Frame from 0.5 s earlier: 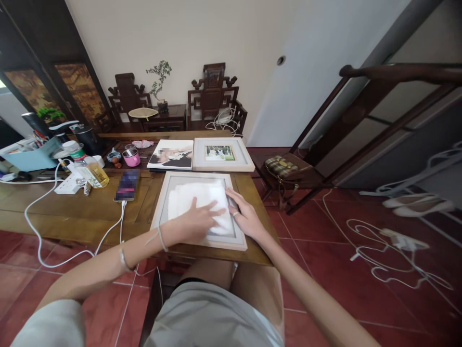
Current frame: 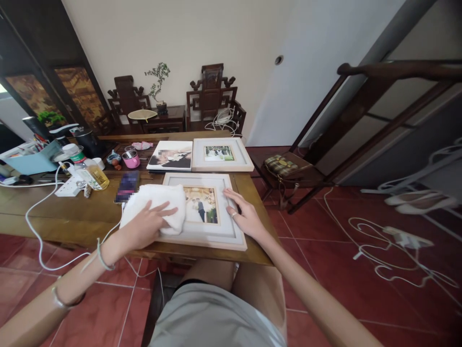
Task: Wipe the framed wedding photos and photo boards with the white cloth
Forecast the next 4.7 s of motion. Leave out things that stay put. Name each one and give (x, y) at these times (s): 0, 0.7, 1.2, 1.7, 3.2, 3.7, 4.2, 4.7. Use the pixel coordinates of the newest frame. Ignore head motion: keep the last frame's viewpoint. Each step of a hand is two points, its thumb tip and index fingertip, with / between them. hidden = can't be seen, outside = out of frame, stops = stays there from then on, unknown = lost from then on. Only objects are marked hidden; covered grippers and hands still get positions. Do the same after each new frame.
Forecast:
white cloth: (154, 208) (185, 182) (161, 194) (167, 187) (169, 221) (179, 216) (163, 186) (205, 181)
left hand: (153, 229)/(174, 231) (192, 193)/(199, 192) (161, 212)/(177, 210) (163, 202)/(181, 197) (182, 248)/(199, 237) (185, 240)/(201, 236) (163, 203)/(179, 195) (208, 192)/(219, 194)

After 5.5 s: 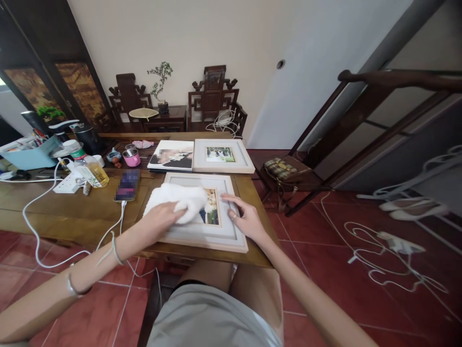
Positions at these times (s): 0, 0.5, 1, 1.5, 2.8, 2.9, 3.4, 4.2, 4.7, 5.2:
white cloth: (175, 203) (176, 184) (172, 213) (176, 197) (200, 193) (200, 192) (180, 213) (169, 181) (157, 217) (163, 183)
left hand: (167, 216)/(184, 211) (173, 200)/(186, 197) (170, 233)/(190, 224) (179, 218)/(196, 214) (202, 214)/(219, 208) (204, 211)/(221, 206) (187, 236)/(202, 231) (170, 192)/(182, 194) (151, 242)/(176, 233) (165, 199)/(180, 191)
right hand: (230, 212)/(221, 200) (230, 212)/(221, 200) (230, 212)/(221, 200) (230, 211)/(220, 200) (229, 201)/(222, 190) (229, 201)/(222, 190) (220, 208)/(214, 197) (228, 213)/(214, 198) (226, 213)/(214, 199) (224, 209)/(215, 199)

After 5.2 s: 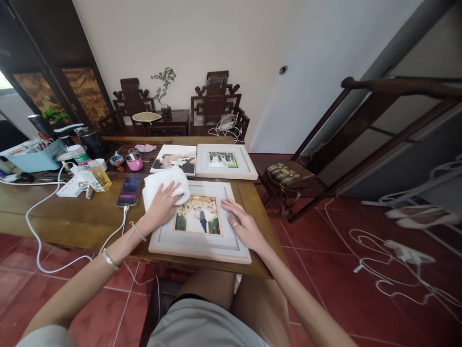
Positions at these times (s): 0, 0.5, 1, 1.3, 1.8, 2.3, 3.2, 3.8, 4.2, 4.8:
white cloth: (166, 189) (161, 217) (163, 210) (161, 218) (163, 192) (163, 211) (200, 226) (167, 208) (204, 188) (162, 189)
left hand: (168, 205)/(183, 196) (158, 239)/(178, 233) (164, 233)/(182, 225) (157, 244)/(179, 236) (163, 211)/(178, 205) (161, 229)/(178, 225) (220, 249)/(222, 245) (176, 223)/(183, 221) (203, 199)/(217, 198) (161, 203)/(177, 197)

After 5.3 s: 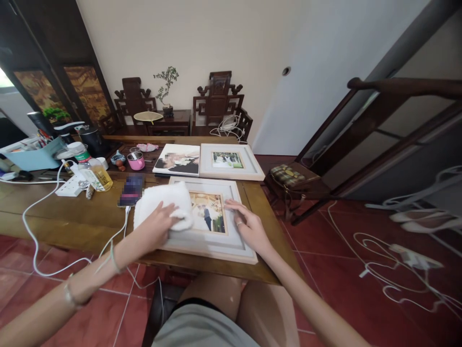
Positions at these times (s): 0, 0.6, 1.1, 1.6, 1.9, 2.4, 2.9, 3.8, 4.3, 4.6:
white cloth: (163, 207) (171, 183) (167, 227) (177, 190) (181, 234) (189, 190) (197, 209) (194, 194) (191, 184) (157, 192)
left hand: (159, 229)/(180, 221) (173, 196)/(187, 193) (163, 249)/(186, 243) (182, 205)/(194, 202) (184, 258)/(204, 252) (199, 208)/(211, 202) (207, 231)/(222, 225) (207, 210)/(219, 204) (196, 196)/(205, 196) (164, 206)/(179, 205)

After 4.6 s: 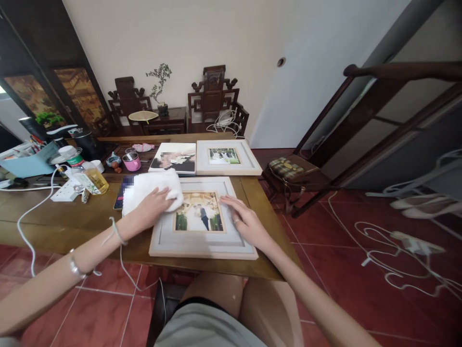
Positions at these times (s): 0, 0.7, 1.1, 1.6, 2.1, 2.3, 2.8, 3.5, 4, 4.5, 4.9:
white cloth: (152, 193) (167, 187) (166, 226) (168, 194) (176, 237) (178, 216) (182, 199) (190, 192) (174, 217) (182, 234) (165, 186)
left hand: (160, 207)/(176, 205) (180, 200)/(189, 193) (180, 248)/(194, 240) (184, 209)/(192, 202) (190, 263)/(204, 255) (193, 243)/(207, 235) (201, 220)/(208, 215) (207, 211)/(215, 206) (190, 240)/(201, 233) (196, 261)/(210, 251) (179, 199)/(187, 193)
right hand: (234, 216)/(219, 201) (231, 214)/(223, 203) (233, 215)/(221, 206) (232, 215)/(221, 205) (226, 215)/(217, 203) (224, 212)/(217, 202) (230, 212)/(218, 203) (232, 213)/(220, 199) (232, 214)/(219, 197) stops

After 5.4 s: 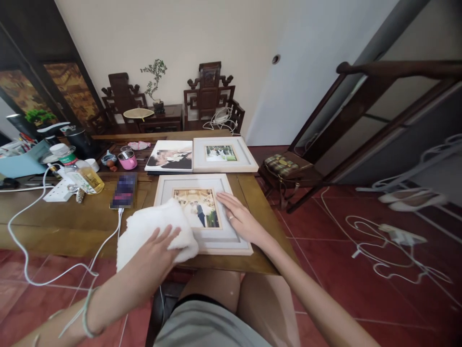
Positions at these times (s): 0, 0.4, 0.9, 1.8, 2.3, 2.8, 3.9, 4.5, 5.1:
white cloth: (157, 236) (202, 228) (150, 222) (146, 228) (170, 177) (191, 182) (170, 199) (197, 219) (181, 209)
left hand: (174, 259)/(189, 250) (226, 251)/(224, 250) (157, 247)/(159, 251) (158, 248)/(162, 248) (187, 189)/(192, 181) (197, 193)/(202, 192) (179, 218)/(195, 207) (206, 240)/(215, 238) (188, 233)/(204, 227)

